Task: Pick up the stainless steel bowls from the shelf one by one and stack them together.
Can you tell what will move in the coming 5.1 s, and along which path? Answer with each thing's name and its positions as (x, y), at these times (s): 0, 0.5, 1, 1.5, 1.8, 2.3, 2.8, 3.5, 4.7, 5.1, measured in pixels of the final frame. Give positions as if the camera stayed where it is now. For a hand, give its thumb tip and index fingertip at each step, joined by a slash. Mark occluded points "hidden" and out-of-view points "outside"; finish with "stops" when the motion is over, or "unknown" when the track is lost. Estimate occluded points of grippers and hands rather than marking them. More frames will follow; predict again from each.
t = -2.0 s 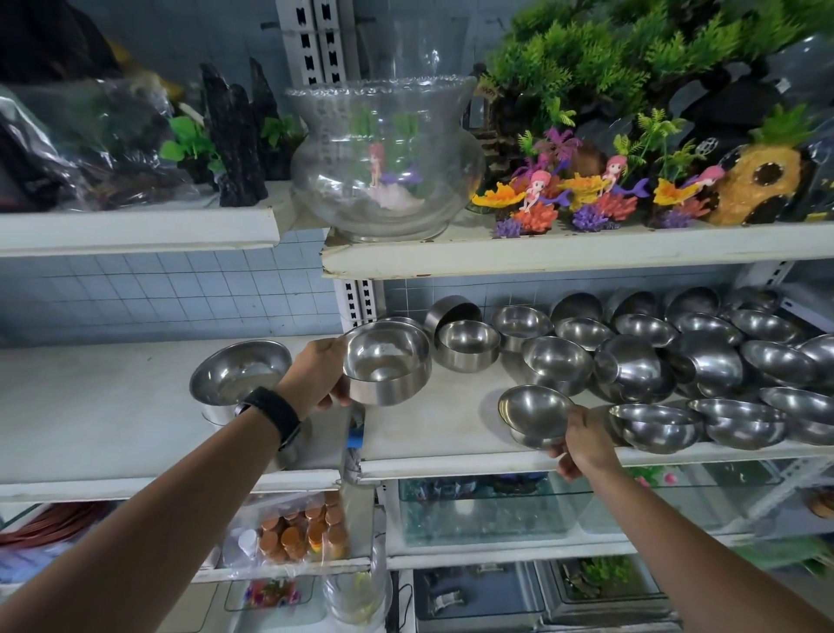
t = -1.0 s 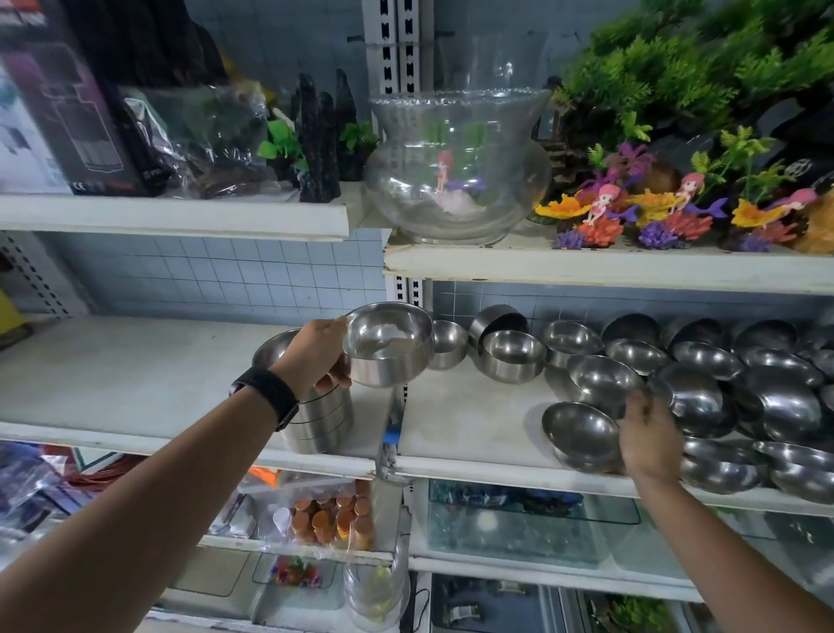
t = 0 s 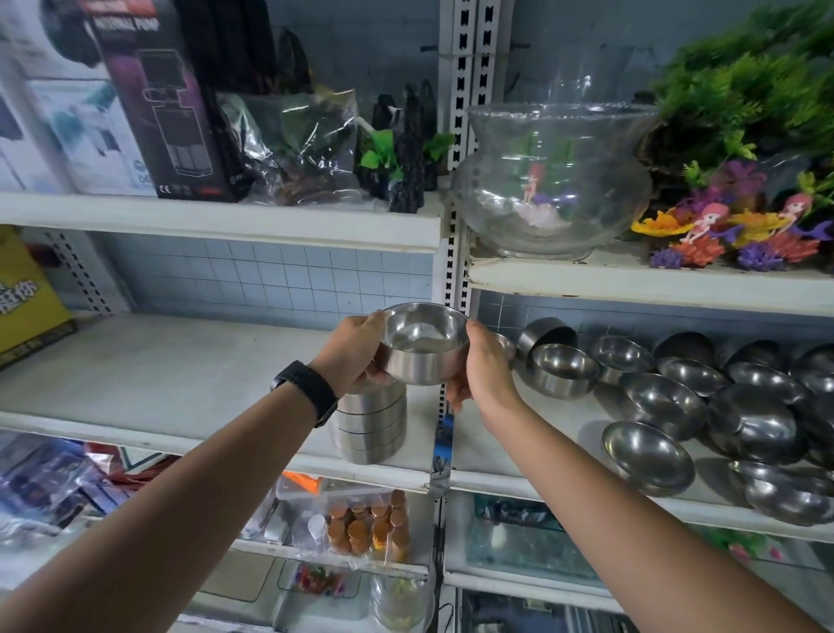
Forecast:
large straight-sided steel bowl: (424, 343) (373, 337) (358, 346) (357, 353) stops
left hand: (379, 315)/(392, 343) (327, 315)/(346, 339) (316, 319)/(335, 343) (316, 333)/(328, 347) (325, 327)/(333, 342) (321, 335)/(329, 350) (321, 335)/(332, 352) (318, 334)/(331, 351) (315, 328)/(329, 349) (354, 290)/(370, 293)
right hand: (475, 324)/(447, 342) (420, 314)/(400, 344) (410, 326)/(395, 348) (402, 337)/(379, 354) (409, 342)/(386, 355) (409, 340)/(384, 347) (408, 340)/(384, 354) (407, 341)/(389, 359) (405, 329)/(389, 346) (470, 327)/(463, 350)

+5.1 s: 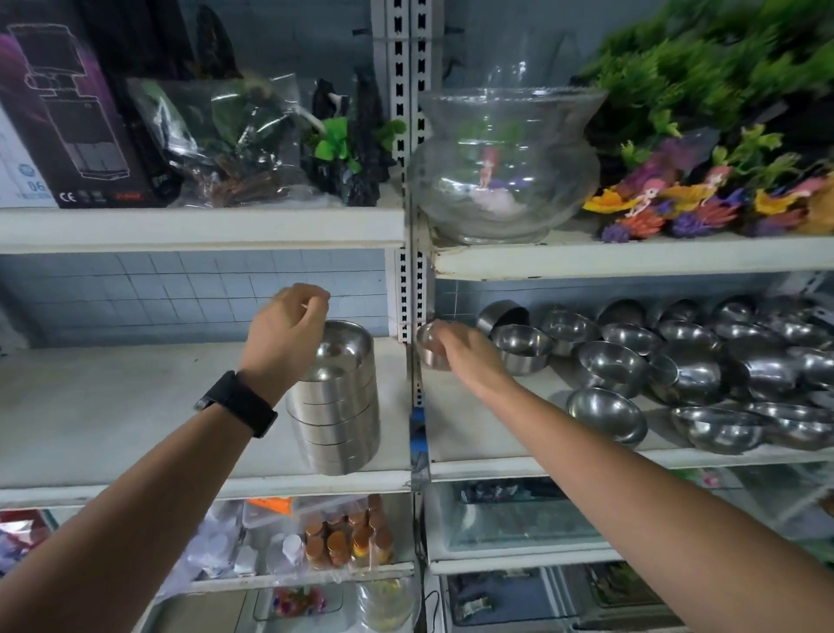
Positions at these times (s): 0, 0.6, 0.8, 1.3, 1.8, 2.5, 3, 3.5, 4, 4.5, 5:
straight-sided steel bowl: (434, 345) (434, 345) (434, 345) (434, 345) (434, 345) (446, 343) (444, 346) (445, 352) (447, 366) (450, 378) (458, 393)
left hand: (315, 294)/(331, 296) (513, 359)/(507, 374) (526, 383)/(515, 404) (489, 368)/(474, 389) (464, 363)/(454, 383) (447, 343)/(417, 353) (437, 340)/(418, 347) (433, 352)/(424, 353) (434, 364)/(425, 375) (429, 374)/(426, 382) (430, 392)/(433, 398)
right hand: (439, 319)/(433, 342) (590, 376)/(593, 387) (617, 387)/(628, 402) (590, 370)/(602, 385) (550, 351)/(567, 374) (536, 343)/(545, 362) (543, 343)/(555, 352) (549, 338)/(542, 355) (553, 337)/(546, 347) (560, 339)/(549, 353) (570, 332)/(557, 350)

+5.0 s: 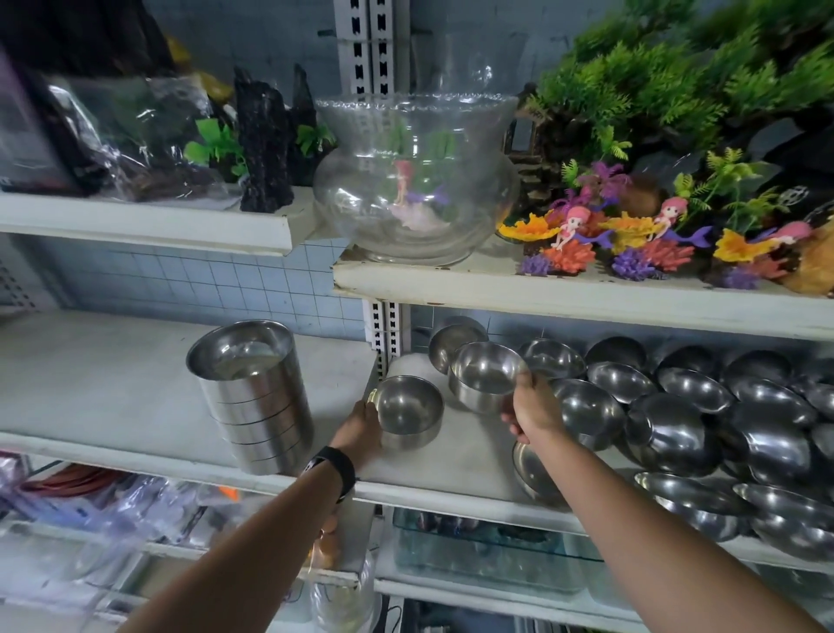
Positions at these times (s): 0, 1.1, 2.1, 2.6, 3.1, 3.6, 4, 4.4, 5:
straight-sided steel bowl: (407, 411) (391, 443) (390, 467) (393, 467) (393, 467) (391, 467) (395, 467) stops
straight-sided steel bowl: (489, 377) (425, 390) (392, 421) stops
left hand: (369, 407)/(376, 413) (354, 422)/(366, 429) (347, 420)/(365, 447) (347, 418)/(363, 441) (344, 417)/(361, 453) (345, 416)/(363, 455) (347, 417)/(361, 448) (347, 402)/(360, 433) (358, 390)/(363, 388)
right hand: (526, 366)/(514, 383) (470, 393)/(453, 414) (432, 403)/(421, 420) (432, 408)/(422, 422) (431, 408)/(424, 434) (432, 412)/(425, 435) (429, 410)/(425, 434) (425, 410)/(418, 424) (447, 394)/(445, 421)

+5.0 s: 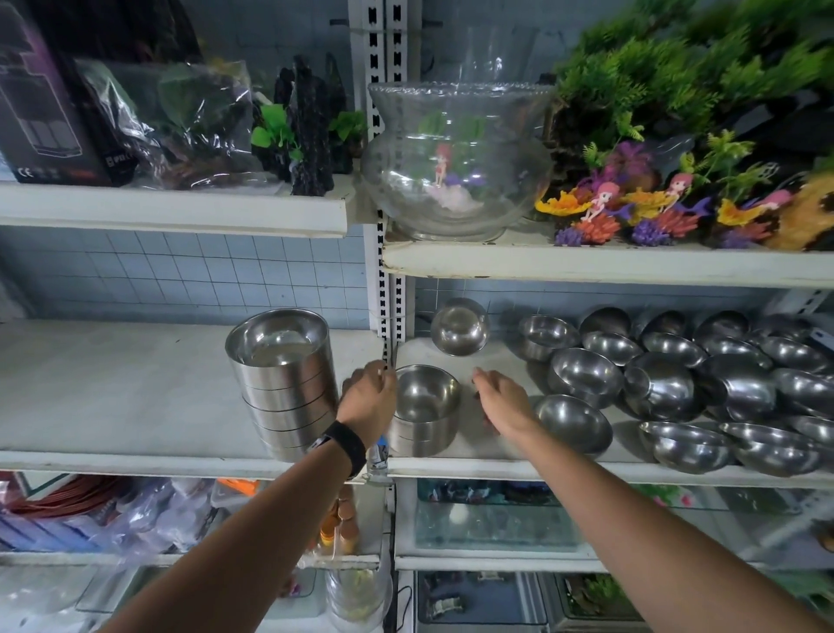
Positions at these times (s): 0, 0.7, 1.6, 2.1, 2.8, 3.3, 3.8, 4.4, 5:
left hand: (391, 369)/(391, 369) (496, 347)/(482, 350) (523, 346)/(510, 343) (499, 338)/(489, 329) (457, 326)/(443, 317) (459, 323)/(447, 307) (451, 320)/(438, 311) (437, 328)/(430, 316) (450, 321)/(441, 324)
right hand: (475, 366)/(472, 393) (584, 360)/(598, 374) (617, 356)/(630, 361) (603, 346)/(616, 347) (589, 352)/(602, 351) (593, 356)/(597, 350) (604, 358)/(600, 353) (608, 357)/(602, 353) (590, 342)/(585, 335)

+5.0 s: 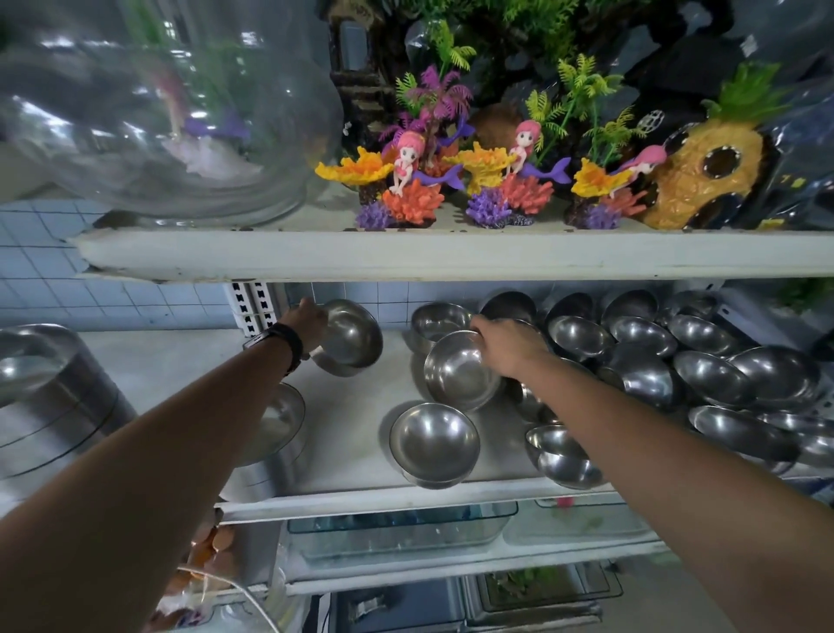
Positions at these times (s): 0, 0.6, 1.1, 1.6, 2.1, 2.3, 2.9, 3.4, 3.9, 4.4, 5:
straight-sided steel bowl: (345, 337) (333, 316) (294, 319) (261, 345) (239, 369) (244, 383) (251, 423) (257, 436) (240, 445) (244, 442) (248, 437)
straight-sided steel bowl: (463, 369) (466, 331) (461, 334) (436, 333) (370, 335) (352, 331) (268, 366) (232, 388) stops
left hand: (320, 317)/(315, 320) (300, 286)/(308, 298) (260, 286)/(266, 310) (208, 313)/(220, 350) (178, 336)/(204, 379) (176, 359)/(202, 395) (185, 382)/(219, 404) (165, 379)/(216, 405) (160, 375)/(227, 391) (168, 377)/(220, 390) (168, 376)/(204, 371)
right hand: (479, 337)/(476, 328) (494, 299)/(491, 291) (492, 305)/(487, 306) (470, 308)/(457, 334) (412, 316)/(402, 336) (399, 312)/(386, 329) (331, 337)/(312, 361) (290, 353)/(288, 387) (293, 356)/(271, 378) (286, 354)/(262, 377) (276, 349)/(255, 372)

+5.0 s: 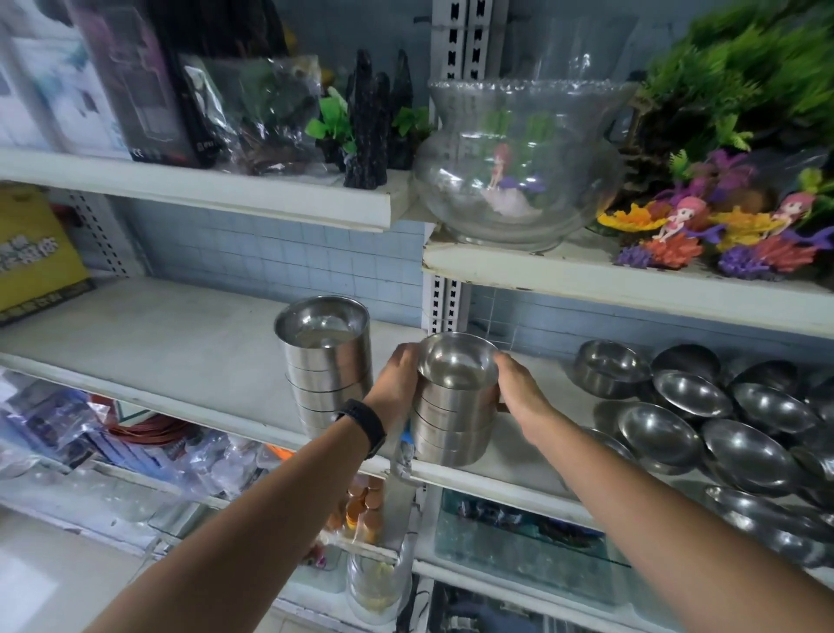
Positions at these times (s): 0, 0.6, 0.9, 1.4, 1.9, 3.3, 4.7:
left hand: (415, 349)/(431, 352) (502, 333)/(480, 330) (593, 355)/(563, 366) (660, 387)/(624, 398) (622, 375)/(590, 388) (597, 357)/(563, 361) (584, 360)/(570, 369)
right hand: (490, 347)/(468, 362) (600, 350)/(611, 357) (687, 386)/(701, 399) (772, 413)/(785, 422) (712, 393)/(730, 412) (635, 364)/(657, 377) (647, 359)/(656, 377)

